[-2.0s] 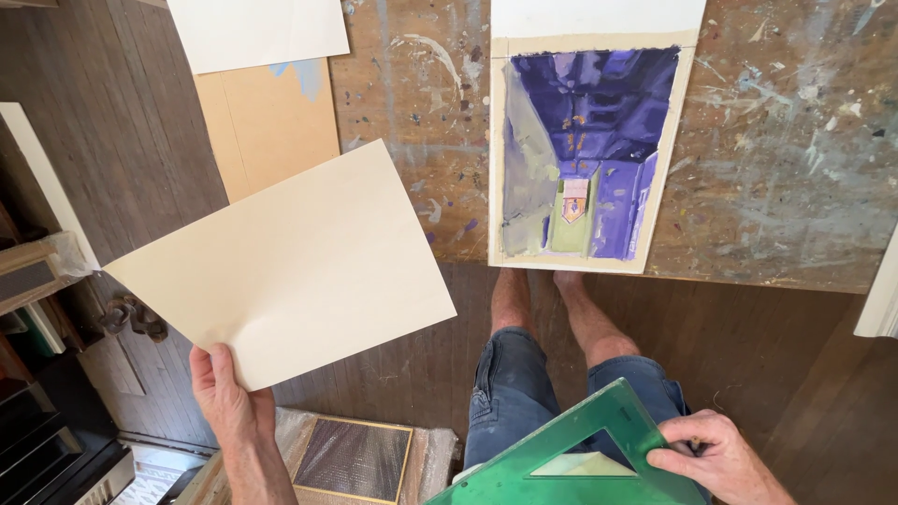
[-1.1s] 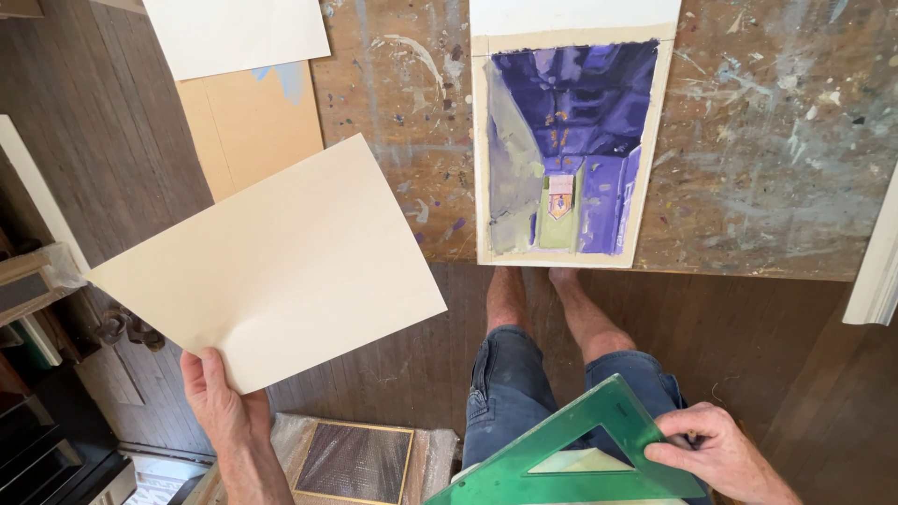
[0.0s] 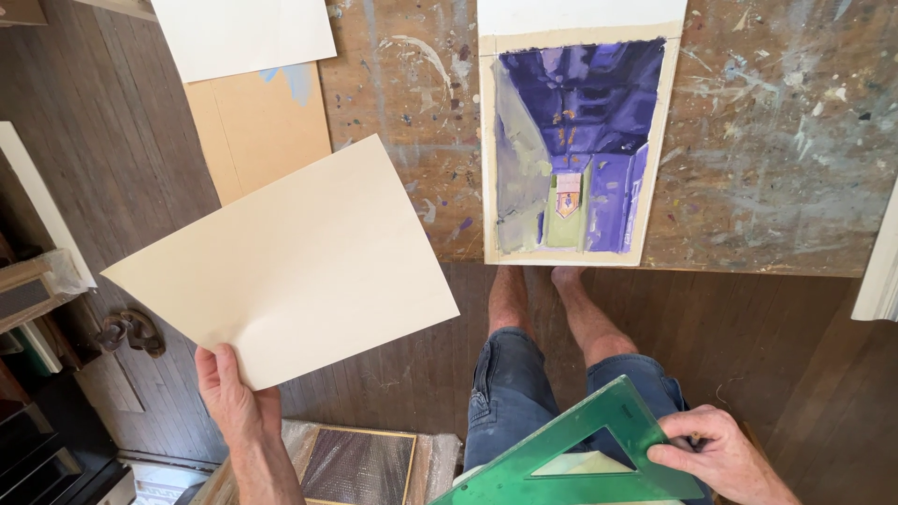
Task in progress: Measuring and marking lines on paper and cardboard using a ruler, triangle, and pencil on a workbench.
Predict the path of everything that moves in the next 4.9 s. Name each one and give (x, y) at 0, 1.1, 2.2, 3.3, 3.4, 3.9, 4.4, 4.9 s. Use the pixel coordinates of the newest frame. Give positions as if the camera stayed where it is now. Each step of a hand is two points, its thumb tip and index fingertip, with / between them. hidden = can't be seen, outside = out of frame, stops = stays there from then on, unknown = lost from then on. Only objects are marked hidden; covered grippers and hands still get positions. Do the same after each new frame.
cream paper sheet: (292, 264) (368, 258) (507, 152) (508, 149) (509, 150) (510, 149) (511, 150) (515, 143)
green triangle ruler: (589, 453) (590, 456) (572, 411) (566, 356) (570, 305) (559, 168) (555, 148) (553, 129)
blue pencil: hidden hidden hidden (679, 371) (682, 340) (657, 218) (649, 197) (665, 203)
left hand: (220, 345)/(214, 331) (282, 311)/(278, 309) (400, 197)/(393, 178) (403, 196)/(373, 165) (403, 193)/(375, 164) (402, 201)/(372, 165) (407, 199)/(375, 164) (413, 193)/(376, 163)
right hand: (646, 449)/(697, 452) (643, 452)/(667, 463) (629, 415)/(630, 417) (634, 369)/(632, 368) (636, 335)/(633, 328) (617, 210)/(630, 188) (612, 186)/(639, 158) (623, 183)/(640, 157)

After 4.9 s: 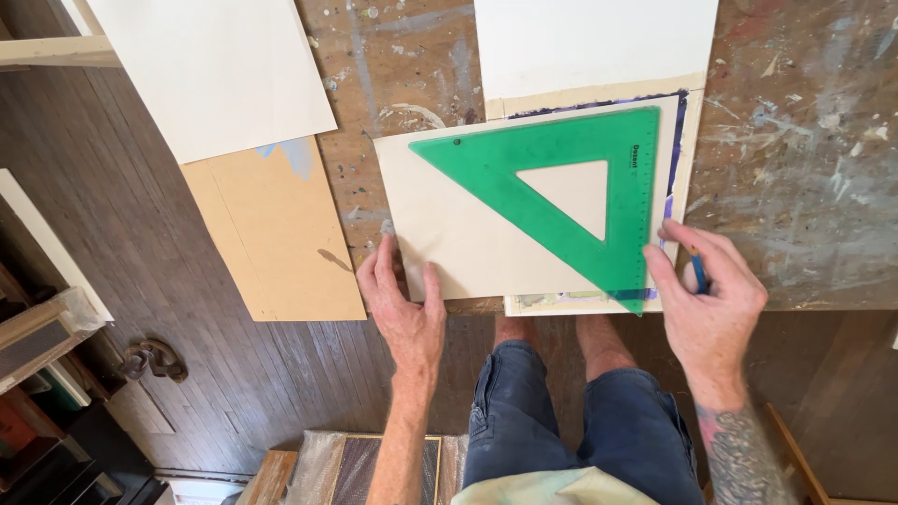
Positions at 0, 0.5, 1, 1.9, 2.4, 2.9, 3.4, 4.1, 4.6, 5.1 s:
green triangle ruler: (571, 192) (568, 184) (570, 181) stops
blue pencil: (699, 272) (699, 255) (665, 196) (662, 192) (665, 189) (663, 190) stops
left hand: (429, 265)/(388, 238) (597, 257)/(566, 189) (610, 237)/(580, 163) (612, 236)/(569, 158) (613, 236)/(572, 157) (609, 230)/(570, 156) stops
right hand: (651, 249)/(668, 223) (652, 233)/(672, 200) (638, 184)/(660, 146) (638, 178)/(658, 140) stops

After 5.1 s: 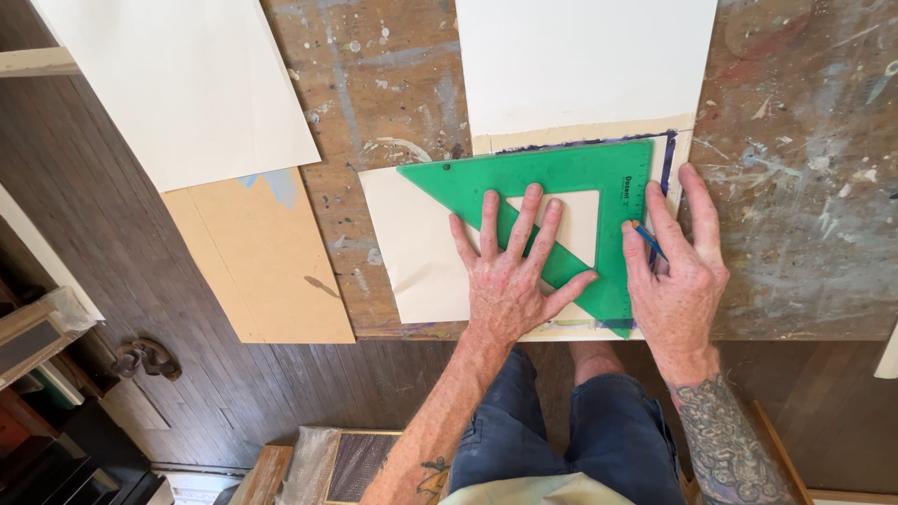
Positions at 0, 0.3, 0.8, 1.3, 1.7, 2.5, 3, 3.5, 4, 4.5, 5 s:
cream paper sheet: (515, 234) (515, 234) (515, 234) (515, 234) (515, 234) (515, 234) (515, 234) (515, 234) (515, 234) (530, 244) (538, 243)
green triangle ruler: (561, 219) (564, 219) (591, 234) (577, 240) (562, 230) (555, 226) (556, 226) (554, 227) (552, 239) (541, 262) (601, 241)
blue pencil: (650, 240) (650, 239) (708, 268) (676, 266) (668, 266) (663, 266) (664, 267) (662, 266) (671, 301) (668, 323) (740, 305)
left hand: (599, 274)/(560, 203) (602, 274)/(561, 201) (601, 274)/(569, 205) (592, 282)/(557, 216) (563, 294)/(538, 240) (551, 291)/(522, 241) (547, 286)/(519, 238) (547, 284)/(519, 238) (496, 289)/(442, 254) (464, 289)/(379, 268) (411, 292)/(375, 264)
right hand: (636, 223)/(649, 190) (639, 223)/(651, 189) (662, 242)/(689, 212) (640, 246)/(655, 219) (638, 247)/(650, 221) (636, 247)/(649, 220) (636, 247)/(647, 220) (636, 247)/(647, 220) (616, 292)/(652, 257) (610, 316)/(671, 279) (703, 302)/(705, 290)

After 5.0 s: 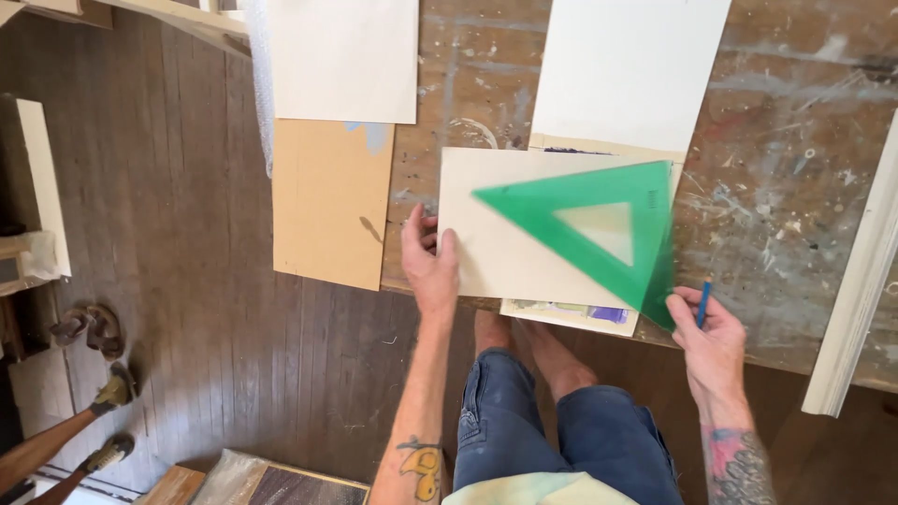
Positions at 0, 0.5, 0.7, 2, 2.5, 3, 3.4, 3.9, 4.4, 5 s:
cream paper sheet: (553, 227) (453, 279) (404, 332) (457, 464) (491, 460) (529, 456) (561, 452) (562, 456) stops
green triangle ruler: (605, 227) (820, 238) (817, 237) (798, 225) stops
blue pencil: (703, 304) (823, 352) (825, 354) (567, 220) (561, 205) (776, 242) (748, 253) (737, 235) (738, 227) (591, 176)
left hand: (448, 231)/(423, 206) (364, 310)/(364, 309) (356, 371)/(354, 360) (478, 443)/(486, 446) unknown
right hand: (675, 299)/(677, 293) (788, 334)/(797, 342) (791, 331)/(794, 335) (587, 213)/(563, 159) (581, 197)/(558, 151) (772, 229)/(735, 254) (737, 243)/(735, 251) (743, 255)/(729, 236) (740, 245)/(738, 226) (598, 178)/(599, 175)

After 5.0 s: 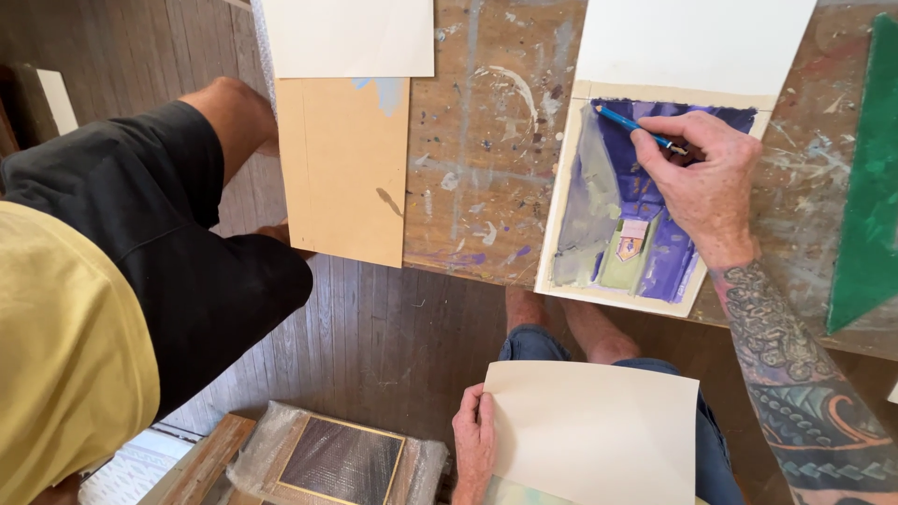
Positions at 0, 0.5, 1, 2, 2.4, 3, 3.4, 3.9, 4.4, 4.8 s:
cream paper sheet: (593, 429) (596, 429) (592, 428) (577, 432) (608, 438) (634, 437) stops
blue pencil: (630, 125) (802, 153) (793, 157) (576, 263) (836, 221) (837, 212) (834, 211) stops
left hand: (485, 397)/(494, 393) (486, 395)/(494, 390) (485, 391)/(493, 388) (484, 396)/(493, 393) (586, 246)/(570, 249) (680, 190)/(701, 192) (676, 186)/(694, 192) (675, 186)/(691, 190) stops
right hand: (639, 128)/(640, 123) (813, 166)/(816, 145) (801, 166)/(799, 152) (567, 282)/(565, 272) (816, 235)/(819, 222) (828, 226)/(821, 215) stops

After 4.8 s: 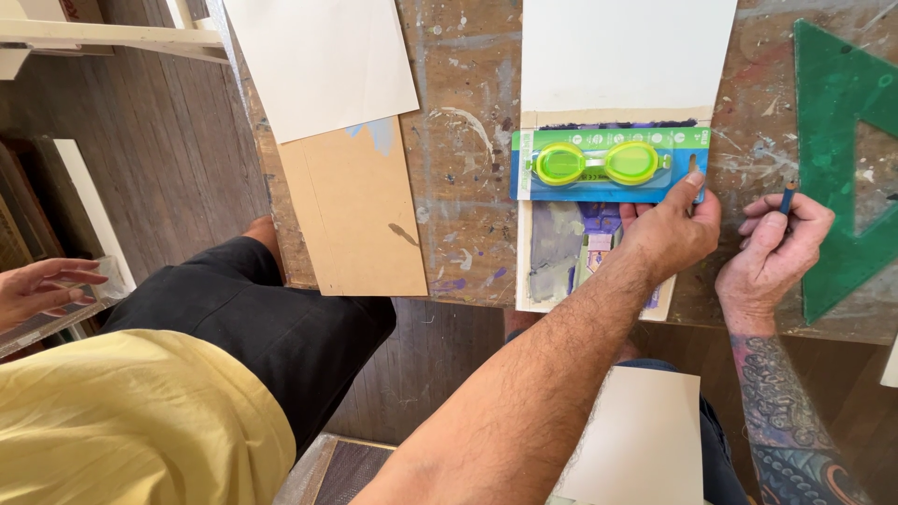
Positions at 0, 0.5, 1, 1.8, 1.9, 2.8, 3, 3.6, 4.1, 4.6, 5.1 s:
cream paper sheet: (629, 440) (629, 441) (628, 442) (627, 443) (627, 443) (645, 444) (658, 445) (650, 441) (649, 444) (537, 399) (654, 443)
left hand: (639, 182)/(658, 186) (640, 182)/(659, 186) (638, 184)/(658, 187) (638, 186)/(658, 186) (636, 186)/(657, 187) (668, 193)/(666, 183) (662, 139)/(652, 175) (624, 170)/(629, 191) (625, 168)/(627, 191) (98, 287)/(115, 265) (100, 292)/(118, 269)
right hand: (781, 214)/(777, 205) (781, 216)/(776, 207) (778, 216)/(775, 208) (777, 215)/(773, 206) (777, 215)/(774, 207) (779, 215)/(776, 208) (778, 218)/(771, 211) (779, 216)/(775, 206) (779, 219)/(776, 210) (885, 146)/(853, 144) (790, 212)/(784, 202)

